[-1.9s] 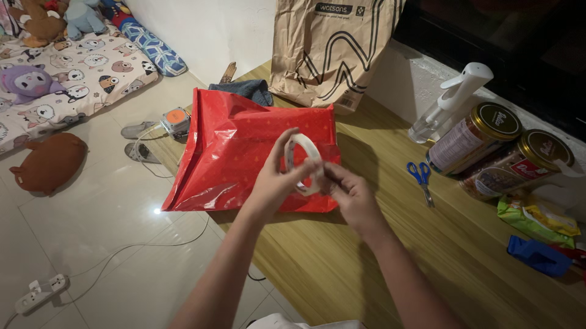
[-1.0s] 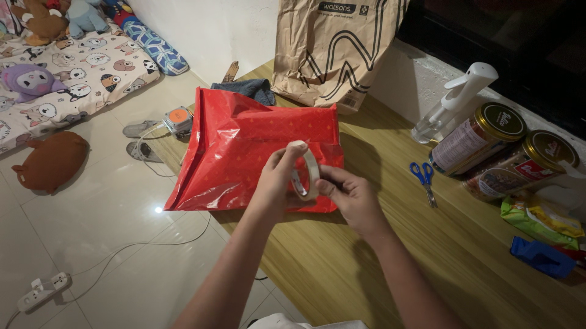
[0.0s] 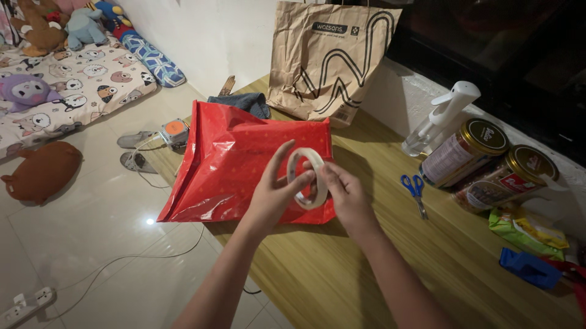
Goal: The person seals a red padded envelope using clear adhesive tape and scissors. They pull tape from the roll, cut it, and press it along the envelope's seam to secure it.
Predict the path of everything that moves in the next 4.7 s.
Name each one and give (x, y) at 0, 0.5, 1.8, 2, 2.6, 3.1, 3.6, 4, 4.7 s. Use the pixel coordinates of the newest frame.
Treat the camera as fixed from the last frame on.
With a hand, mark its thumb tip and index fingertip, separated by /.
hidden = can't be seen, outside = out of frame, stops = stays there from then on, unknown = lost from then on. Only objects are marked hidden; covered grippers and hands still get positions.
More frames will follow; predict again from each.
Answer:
roll of clear adhesive tape: (308, 178) (302, 191) (306, 192) (307, 190) (295, 193) (298, 200) (302, 190) stops
left hand: (308, 176)/(293, 145) (301, 178)/(299, 155) (282, 190)/(283, 180) (295, 195)/(296, 180) (286, 194)/(280, 168) (310, 214)/(282, 177) (322, 209)/(299, 171) (314, 205)/(284, 166) (302, 199)/(276, 165)
right hand: (326, 168)/(308, 168) (305, 209)/(295, 178) (329, 200)/(321, 197) (321, 188)/(315, 199) (316, 214)/(300, 197) (312, 200)/(304, 198) (314, 174)/(317, 193) (310, 191)/(305, 171) (319, 188)/(315, 174)

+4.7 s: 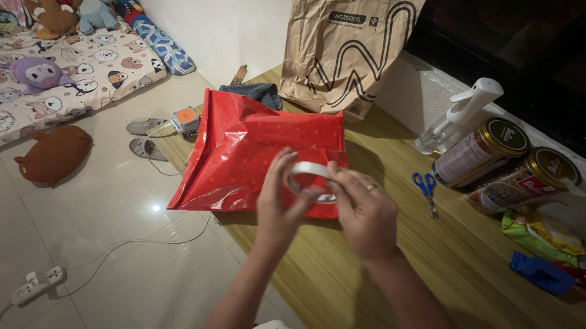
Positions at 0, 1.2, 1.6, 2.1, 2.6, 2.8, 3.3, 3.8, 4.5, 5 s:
roll of clear adhesive tape: (312, 183) (318, 185) (316, 189) (320, 194) (322, 193) (324, 192) (329, 196) (327, 206) (328, 209) (326, 211)
left hand: (315, 191)/(291, 156) (313, 195)/(317, 170) (319, 195)/(322, 169) (331, 204)/(326, 171) (320, 196)/(323, 175) (315, 195)/(320, 175) (306, 187)/(314, 175) (303, 188)/(317, 183) (312, 190)/(321, 183) (309, 197)/(321, 184)
right hand: (335, 182)/(332, 167) (333, 184)/(332, 173) (329, 189)/(328, 176) (338, 192)/(327, 177) (341, 187)/(341, 173) (338, 190)/(339, 180) (329, 198)/(341, 175) (315, 216)/(324, 188) (331, 201)/(323, 183) (323, 200)/(322, 188)

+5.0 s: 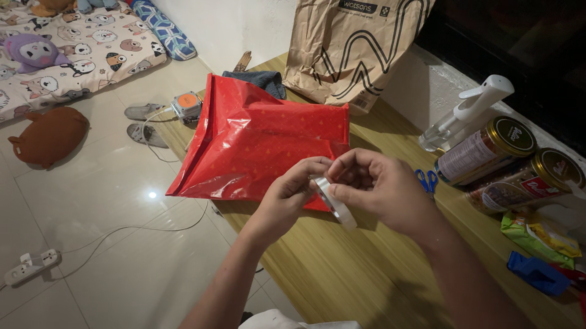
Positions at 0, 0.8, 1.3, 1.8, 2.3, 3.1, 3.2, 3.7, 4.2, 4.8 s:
roll of clear adhesive tape: (334, 201) (321, 192) (327, 197) (325, 195) (323, 198) (322, 176) (322, 173) (323, 178) (322, 175) (322, 182)
left hand: (316, 187)/(330, 174) (309, 173)/(319, 162) (313, 181)/(328, 168) (318, 176)/(330, 167) (316, 178)/(327, 168) (331, 193)/(324, 167) (321, 180)/(319, 158) (314, 178)/(319, 160) (311, 174)/(322, 155) (309, 181)/(320, 161)
right hand: (332, 189)/(331, 178) (332, 190)/(339, 165) (335, 190)/(339, 174) (332, 197)/(343, 169) (332, 194)/(336, 171) (339, 168)/(332, 153) (339, 169)/(331, 152) (334, 177)/(341, 163) (336, 173)/(335, 160) (326, 179)/(331, 167)

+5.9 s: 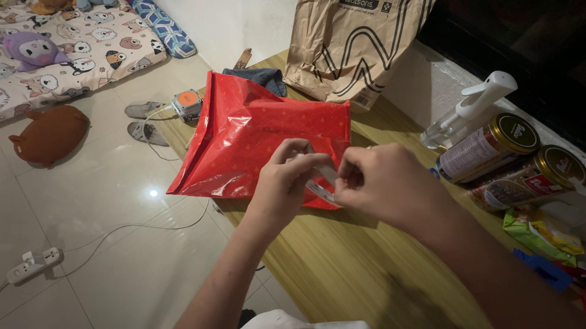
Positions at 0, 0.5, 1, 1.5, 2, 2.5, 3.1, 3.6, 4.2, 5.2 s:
roll of clear adhesive tape: (320, 182) (323, 186) (333, 208) (320, 218) (310, 217) (305, 209) (311, 198) (316, 186) (316, 185) (320, 169)
left hand: (311, 174)/(326, 161) (310, 175)/(330, 161) (324, 188)/(340, 173) (324, 201)/(344, 171) (323, 197)/(341, 170) (320, 188)/(341, 167) (311, 166)/(322, 159) (313, 173)/(315, 160) (318, 168)/(319, 156) (317, 156)/(319, 144)
right hand: (336, 186)/(345, 177) (340, 191)/(351, 182) (344, 205)/(338, 187) (323, 215)/(322, 195) (338, 201)/(332, 192) (332, 197)/(338, 202) (335, 205)/(341, 183) (327, 180)/(331, 166) (334, 174)/(334, 168) (327, 171)/(342, 150)

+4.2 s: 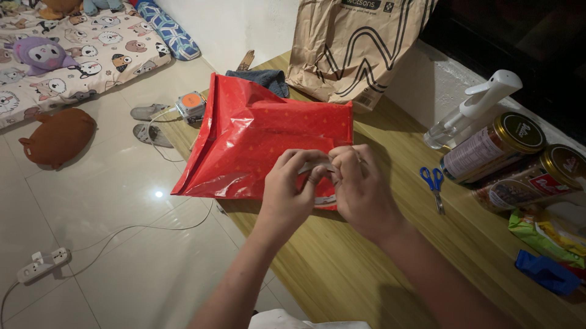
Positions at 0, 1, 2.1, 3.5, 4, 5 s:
roll of clear adhesive tape: (319, 185) (323, 169) (319, 179) (316, 184) (316, 184) (312, 176)
left hand: (320, 168)/(322, 156) (319, 156)/(322, 145) (316, 158)/(319, 152) (311, 167)/(317, 157) (309, 165)/(315, 156) (314, 161)/(315, 153)
right hand: (337, 174)/(337, 168) (329, 171)/(344, 150) (331, 166)/(335, 159) (332, 168)/(331, 158) (326, 179)/(328, 161) (330, 162)/(326, 153)

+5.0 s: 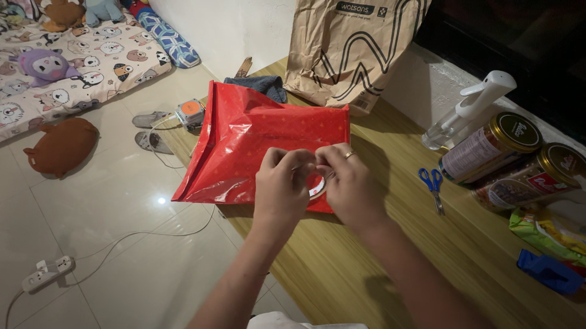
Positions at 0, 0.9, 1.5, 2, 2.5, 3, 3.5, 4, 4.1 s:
roll of clear adhesive tape: (307, 179) (313, 187) (305, 179) (305, 186) (312, 192) (311, 189) (309, 184) (309, 192) (309, 193)
left hand: (308, 164)/(309, 156) (304, 174)/(308, 162) (300, 165)/(307, 155) (300, 176)/(309, 166) (311, 174)/(315, 165) (304, 173)/(311, 161) (308, 168)/(315, 159) (307, 175)/(311, 165) (308, 174)/(312, 166)
right hand: (324, 165)/(320, 156) (323, 185)/(321, 165) (319, 172)/(322, 167) (322, 178)/(323, 171) (326, 175)/(329, 168) (324, 180)/(331, 152) (321, 168)/(327, 159) (319, 174)/(330, 169) (321, 175)/(333, 172)

